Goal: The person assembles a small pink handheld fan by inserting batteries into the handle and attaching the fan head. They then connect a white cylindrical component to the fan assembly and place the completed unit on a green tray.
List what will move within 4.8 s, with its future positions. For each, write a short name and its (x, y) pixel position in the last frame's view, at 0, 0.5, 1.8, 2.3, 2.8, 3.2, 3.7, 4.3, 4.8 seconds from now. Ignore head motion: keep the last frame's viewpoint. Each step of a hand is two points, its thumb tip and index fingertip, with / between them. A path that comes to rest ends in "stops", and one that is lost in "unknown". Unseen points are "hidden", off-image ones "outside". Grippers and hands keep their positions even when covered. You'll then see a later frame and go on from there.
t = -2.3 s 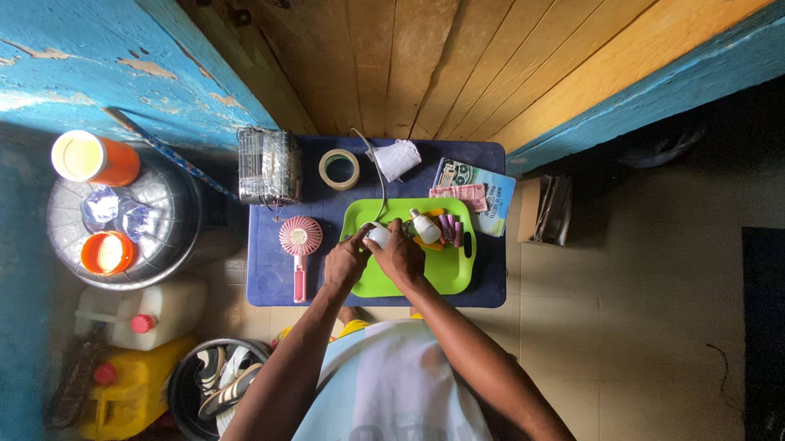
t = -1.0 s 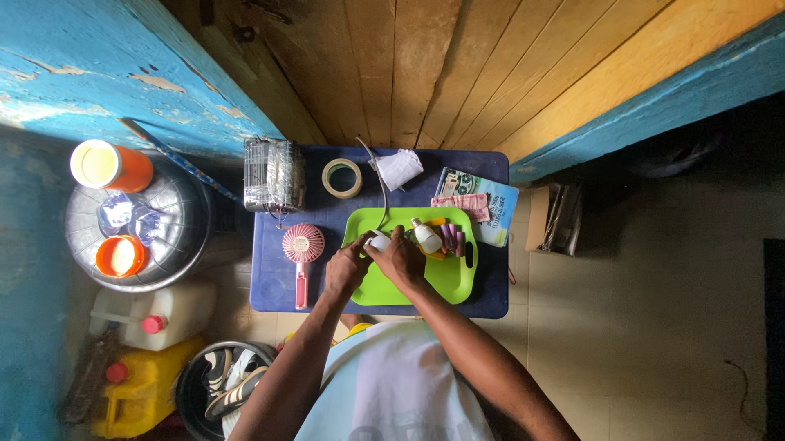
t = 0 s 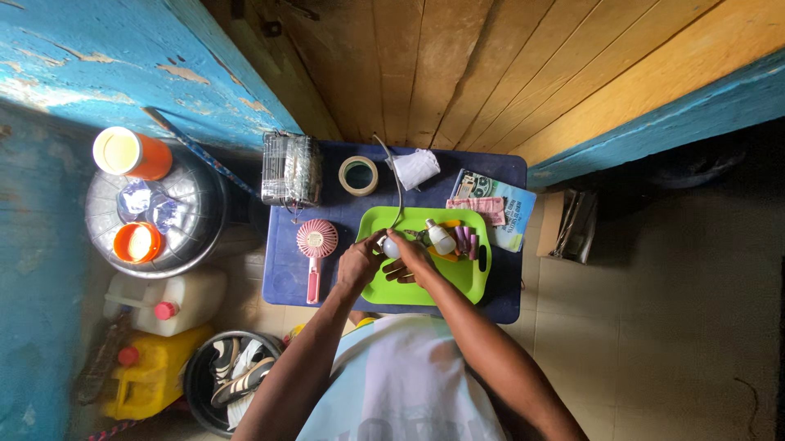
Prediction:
white light bulb: (390, 246) (394, 247) (387, 245) (389, 242) (392, 242) (395, 235) (396, 230) (449, 281) (456, 271)
right hand: (389, 229)/(387, 255) (400, 230)/(381, 254) (397, 258)/(383, 239) (385, 248)/(399, 222) (401, 259)/(392, 255) (402, 256)/(392, 244) (398, 250)/(397, 249) (455, 294)/(447, 283) (439, 271)/(445, 252)

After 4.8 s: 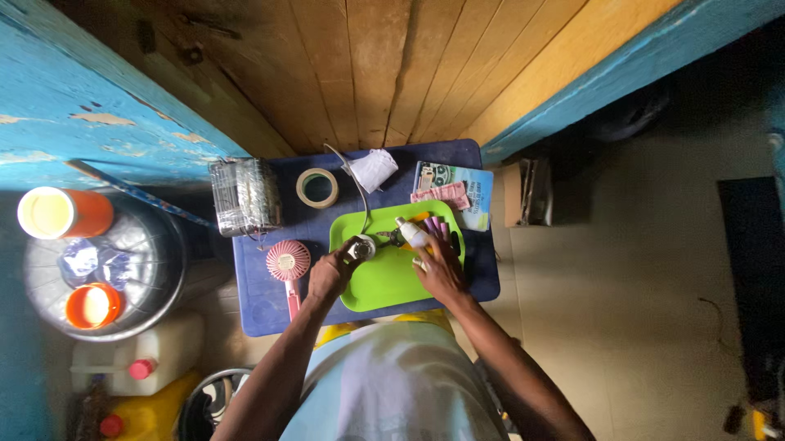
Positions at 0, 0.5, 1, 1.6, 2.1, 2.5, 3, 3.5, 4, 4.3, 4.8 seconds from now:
white light bulb: (412, 234) (390, 236) (370, 243) (371, 238) (370, 241) (369, 246) (366, 246) (360, 240) (360, 241) (370, 239) (363, 243)
right hand: (416, 265)/(417, 245) (385, 248)/(385, 225) (359, 254)/(361, 229) (353, 243)/(366, 227) (353, 243)/(367, 227) (355, 253)/(369, 232) (367, 259)/(363, 234) (366, 250)/(349, 241) (375, 249)/(350, 231) (357, 237)/(376, 218) (364, 257)/(369, 231)

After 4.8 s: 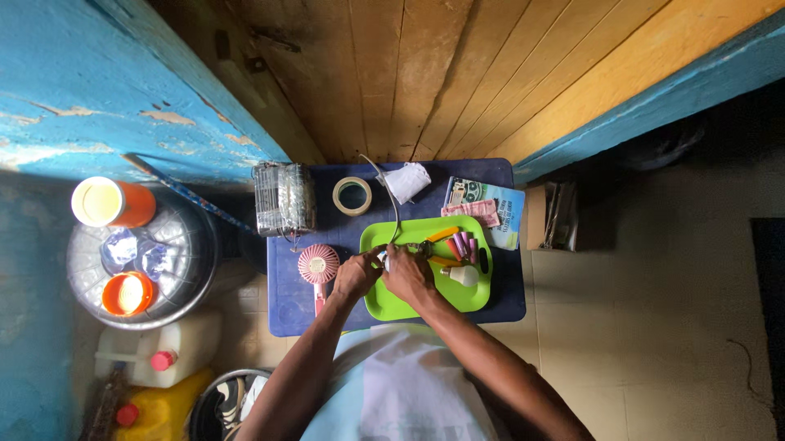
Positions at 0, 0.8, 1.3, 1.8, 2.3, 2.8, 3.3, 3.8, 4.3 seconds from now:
right hand: (386, 272)/(393, 247) (386, 268)/(393, 244) (393, 267)/(389, 250) (377, 261)/(402, 239) (380, 278)/(379, 261) (391, 276)/(382, 260) (390, 284)/(381, 280) (395, 281)/(382, 265) (392, 288)/(386, 268)

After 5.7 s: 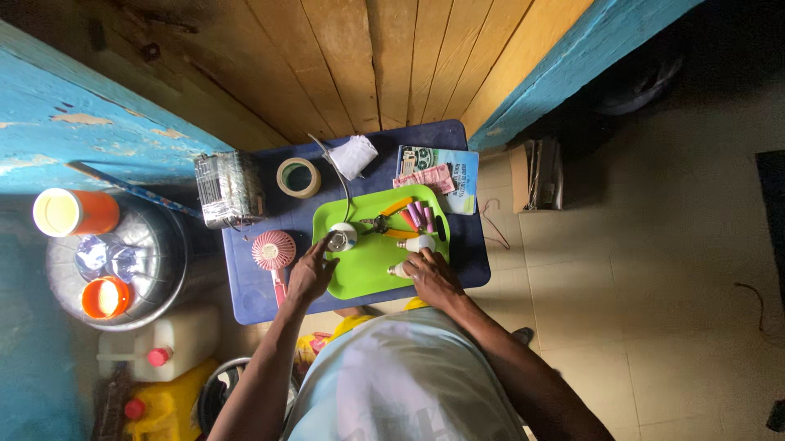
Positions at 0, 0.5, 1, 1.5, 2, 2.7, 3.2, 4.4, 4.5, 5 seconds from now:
purple cylindrical battery: hidden hidden (415, 215) (367, 234) (350, 243) (320, 236) (313, 234) (322, 241) stops
left hand: (337, 261)/(330, 231) (320, 276)/(304, 243) (287, 288)/(279, 262) (317, 259)/(319, 244) (350, 253)/(345, 235) (314, 258)/(296, 241) (326, 254)/(319, 236) (327, 248)/(318, 239) (324, 245)/(318, 239) (306, 244)/(310, 242)
right hand: (417, 277)/(408, 271) (404, 254)/(405, 244) (424, 218)/(425, 217) (388, 243)/(386, 232) (365, 244)/(359, 234) (330, 239)/(332, 231) (319, 238)/(316, 224) (336, 252)/(336, 242) (342, 253)/(341, 243) (353, 252)/(352, 237)

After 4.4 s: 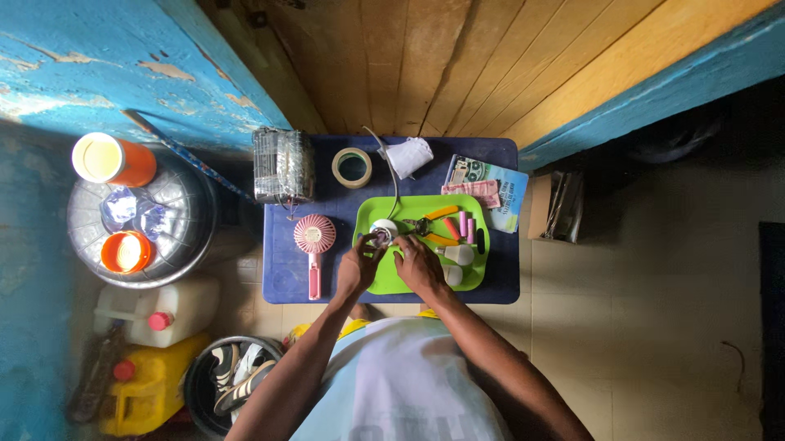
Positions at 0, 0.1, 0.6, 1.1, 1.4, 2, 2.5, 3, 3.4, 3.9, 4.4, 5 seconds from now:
pink handheld fan: (314, 246) (314, 246) (314, 246) (314, 246) (314, 246) (314, 246) (314, 246) (314, 246) (314, 246) (316, 248) (325, 211) (387, 199)
purple cylindrical battery: (379, 240) (379, 241) (380, 241) (423, 246) (466, 218) (467, 226) (464, 230) (471, 244) (477, 254) (460, 245) (426, 240) (421, 237)
left hand: (385, 247)/(375, 237) (383, 244)/(375, 237) (370, 240)/(372, 239) (432, 269)/(422, 247) (421, 273)/(416, 255) (407, 273)/(405, 262) (388, 267)/(385, 259) (402, 274)/(394, 274) (405, 279)/(402, 274) (329, 279)/(314, 272) (341, 248)/(339, 245) (380, 261)/(391, 229)
right hand: (395, 254)/(397, 243) (400, 256)/(402, 246) (414, 256)/(416, 242) (420, 238)/(421, 230) (461, 218)/(468, 205) (466, 232)/(472, 218) (464, 238)/(472, 231) (472, 242)/(475, 240) (490, 247)/(480, 252) (468, 242)/(463, 238) (436, 227)/(437, 226) (441, 225)/(430, 220)

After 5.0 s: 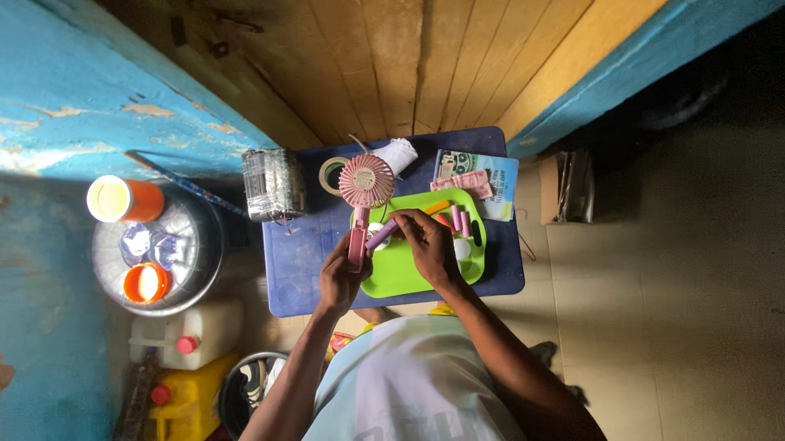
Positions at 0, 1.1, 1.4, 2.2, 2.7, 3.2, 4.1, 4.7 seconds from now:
pink handheld fan: (363, 202) (390, 184) (390, 183) (444, 188) (395, 220) (382, 239) (391, 249) (414, 250)
purple cylindrical battery: (381, 234) (409, 230) (400, 230) hidden hidden (379, 231) (374, 227) (371, 225)
left hand: (353, 262)/(362, 230) (411, 251)/(390, 209) (413, 253)/(391, 210) (409, 249)/(400, 209) (397, 234)/(388, 209) (384, 242)/(382, 216) (362, 221)/(360, 204) (352, 215)/(348, 199)
right hand: (399, 220)/(391, 217) (422, 244)/(423, 230) (417, 252)/(417, 239) (413, 244)/(414, 228) (402, 229)/(402, 216) (391, 229)/(383, 216) (389, 266)/(396, 230) (413, 256)/(421, 220)

